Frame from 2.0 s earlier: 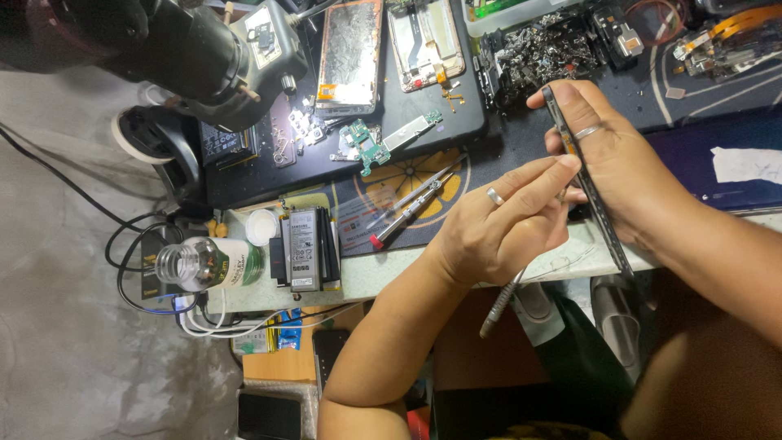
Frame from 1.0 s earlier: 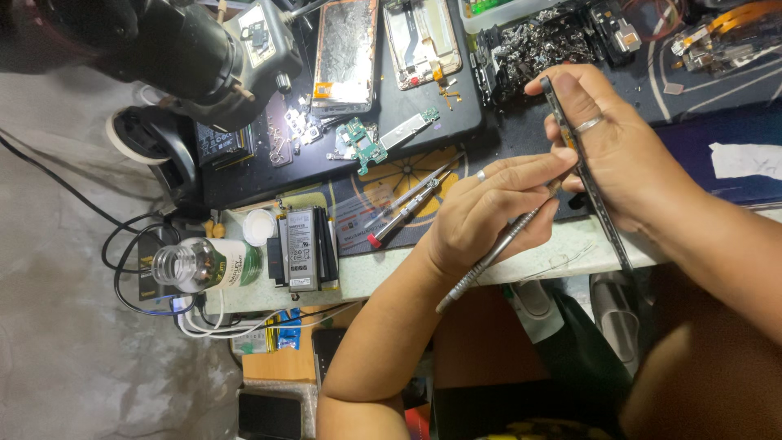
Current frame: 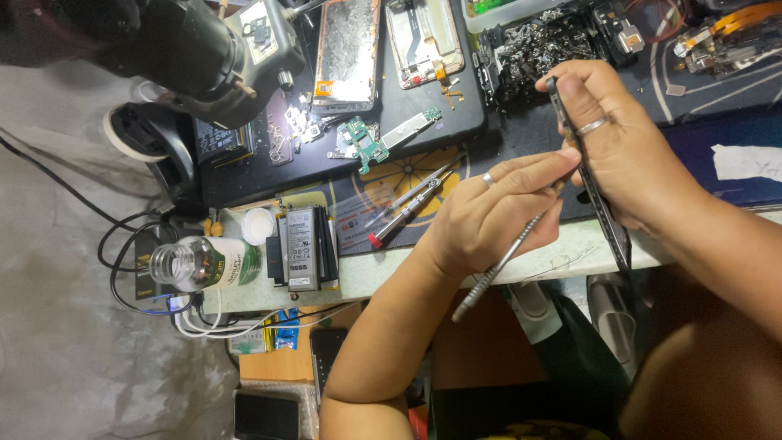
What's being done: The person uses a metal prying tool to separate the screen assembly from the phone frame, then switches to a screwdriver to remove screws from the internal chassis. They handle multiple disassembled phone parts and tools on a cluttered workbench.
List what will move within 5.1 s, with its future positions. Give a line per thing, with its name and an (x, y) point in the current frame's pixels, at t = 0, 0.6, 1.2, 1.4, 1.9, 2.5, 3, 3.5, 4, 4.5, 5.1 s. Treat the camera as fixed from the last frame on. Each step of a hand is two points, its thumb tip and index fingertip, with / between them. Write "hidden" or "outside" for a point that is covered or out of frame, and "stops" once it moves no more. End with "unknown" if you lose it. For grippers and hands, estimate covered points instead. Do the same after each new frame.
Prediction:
black phone frame: (589, 178) (575, 168) (571, 163) (572, 160) (571, 159) (574, 164) (580, 165) (578, 169) (577, 163) (571, 159) (560, 156)
metal precision knife: (513, 248) (519, 255) (507, 243) (508, 238) (502, 237) (501, 237) (497, 237) (492, 237) (507, 242) (509, 240) (500, 238)
left hand: (554, 191)/(541, 199) (552, 186)/(528, 201) (558, 187)/(526, 190) (555, 190)/(529, 188) (550, 193)/(525, 184) (550, 196)/(525, 190) (549, 198)/(526, 189) (548, 197)/(525, 189) (548, 189)/(530, 192) (547, 185)/(527, 192) (552, 190)/(517, 187)
right hand: (570, 83)/(544, 92) (576, 69)/(548, 78) (578, 64)/(548, 74) (579, 64)/(554, 66) (572, 62)/(548, 64) (569, 63)/(539, 71) (559, 73)/(538, 77) (554, 83)/(538, 79) (559, 74)/(541, 76) (574, 60)/(546, 64) (581, 61)/(544, 75)

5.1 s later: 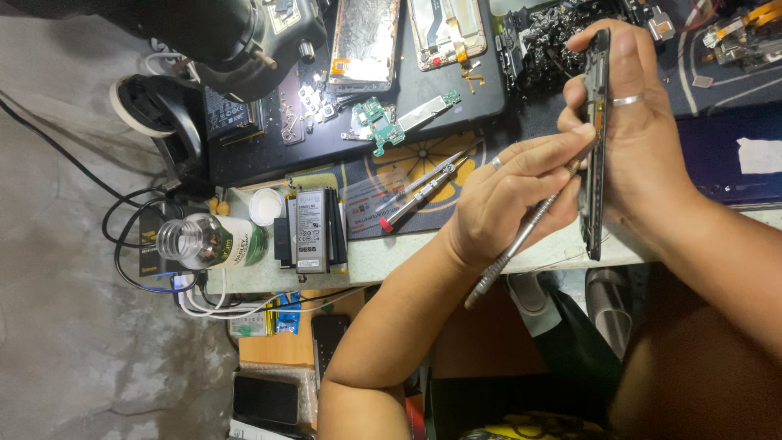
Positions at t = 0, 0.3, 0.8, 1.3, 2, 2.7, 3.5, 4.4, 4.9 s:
metal precision knife: (528, 229) (522, 225) (530, 227) (523, 220) (526, 221) (525, 222) (521, 219) (521, 225) (517, 213)
left hand: (586, 180)/(552, 174) (578, 182)/(555, 175) (583, 179)/(554, 176) (580, 185)/(549, 175) (583, 187)/(558, 174) (580, 176)/(549, 171) (580, 176)/(554, 165) (572, 163)/(565, 127) (575, 162)/(561, 121)
right hand: (632, 41)/(584, 57) (609, 46)/(586, 55) (637, 39)/(599, 51) (649, 41)/(598, 49) (623, 44)/(586, 47) (638, 38)/(599, 49) (647, 38)/(591, 51) (580, 70)/(587, 47) (581, 78)/(600, 37)

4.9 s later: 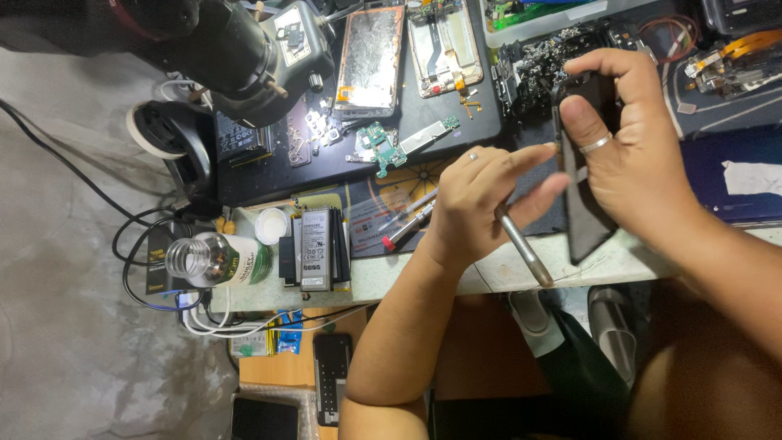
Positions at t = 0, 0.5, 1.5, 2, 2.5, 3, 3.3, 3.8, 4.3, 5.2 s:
black phone frame: (584, 169) (546, 174) (520, 224) (499, 226) (519, 227) stops
metal precision knife: (511, 229) (500, 218) (419, 220) (444, 265) (455, 270) (460, 270) (466, 275) (466, 269) (464, 266) (473, 273)
left hand: (562, 182)/(547, 145) (536, 191)/(520, 185) (456, 188)/(466, 191) (469, 251)/(464, 236) (488, 259)/(483, 243) (494, 256)/(489, 243) (498, 254)/(492, 242) (497, 256)/(493, 242) (493, 252)/(492, 242) (507, 253)/(494, 249)
right hand: (563, 108)/(579, 72) (571, 194)/(587, 103) (568, 210)/(557, 190) (534, 215)/(519, 204) (556, 208)/(535, 199) (554, 211)/(534, 204) (554, 209)/(535, 204) stops

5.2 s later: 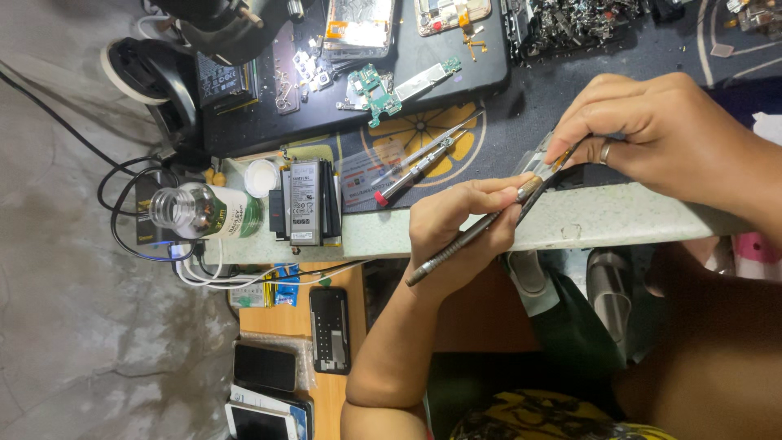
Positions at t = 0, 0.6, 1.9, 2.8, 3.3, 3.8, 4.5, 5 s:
metal precision knife: (481, 225) (482, 226) (482, 217) (479, 213) (484, 212) (484, 206) (485, 216) (481, 206)
left hand: (520, 204)/(506, 199) (515, 202)/(510, 199) (517, 199)/(515, 187) (521, 194)/(515, 183) (526, 188)/(519, 178) (526, 191)/(521, 179) (522, 189)/(517, 186) (525, 187)/(514, 182)
right hand: (581, 154)/(556, 147) (582, 153)/(558, 148) (597, 147)/(560, 143) (591, 140)/(564, 125) (592, 139)/(565, 124) (591, 141)/(575, 130) (585, 147)/(571, 135) (593, 141)/(570, 131)

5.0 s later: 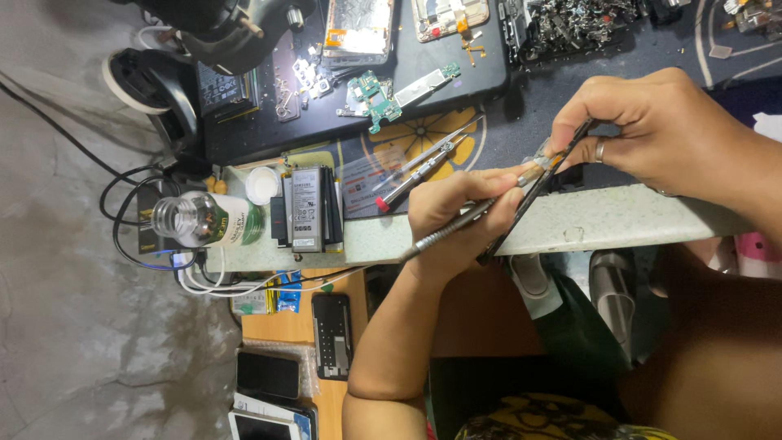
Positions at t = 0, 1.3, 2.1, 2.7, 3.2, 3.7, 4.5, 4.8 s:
black phone frame: (538, 182) (538, 186) (538, 186) (540, 188) (541, 192) (542, 192) (550, 186) (553, 184)
metal precision knife: (477, 213) (479, 214) (474, 217) (480, 216) (481, 223) (484, 225) stops
left hand: (519, 193)/(508, 188) (516, 198)/(510, 190) (514, 198)/(508, 192) (522, 201)/(510, 193) (519, 206)/(506, 203) (524, 203)/(520, 194) (527, 216)/(514, 205) (526, 214)/(520, 206)
right hand: (585, 147)/(563, 138) (585, 153)/(565, 144) (588, 150)/(561, 145) (585, 151)/(566, 143) (587, 159)/(569, 149) (582, 162)/(565, 147) (594, 161)/(581, 147) (592, 159)/(589, 136)

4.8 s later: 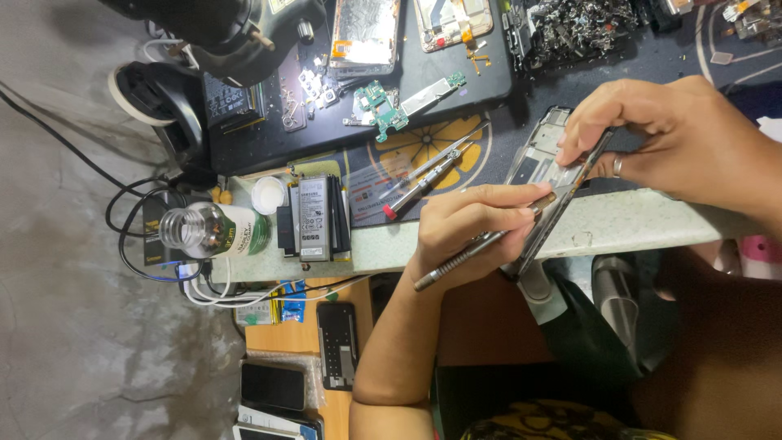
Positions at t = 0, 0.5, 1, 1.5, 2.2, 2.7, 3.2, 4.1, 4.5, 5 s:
black phone frame: (553, 192) (558, 194) (548, 205) (547, 205) (550, 203) (547, 207) (559, 163) (637, 20) (642, 48) (635, 64)
metal precision knife: (490, 240) (487, 238) (487, 230) (489, 233) (495, 237) (497, 237) (464, 209) (566, 123) (593, 137) (591, 143)
left hand: (528, 223)/(521, 216) (526, 225)/(516, 216) (525, 219)/(519, 212) (533, 218)/(519, 211) (539, 218)/(525, 213) (542, 214)/(526, 210) (490, 190)/(497, 176) (622, 87)/(609, 81) (651, 115)/(632, 109) (647, 117)/(645, 95)
right hand: (591, 167)/(587, 145) (607, 160)/(582, 150) (584, 172)/(575, 160) (583, 177)/(574, 161) (583, 175)/(574, 158) (581, 179)/(572, 160) (614, 135)/(609, 113) (777, 23)/outside (733, 33)/(704, 10) (718, 48)/(706, 15)

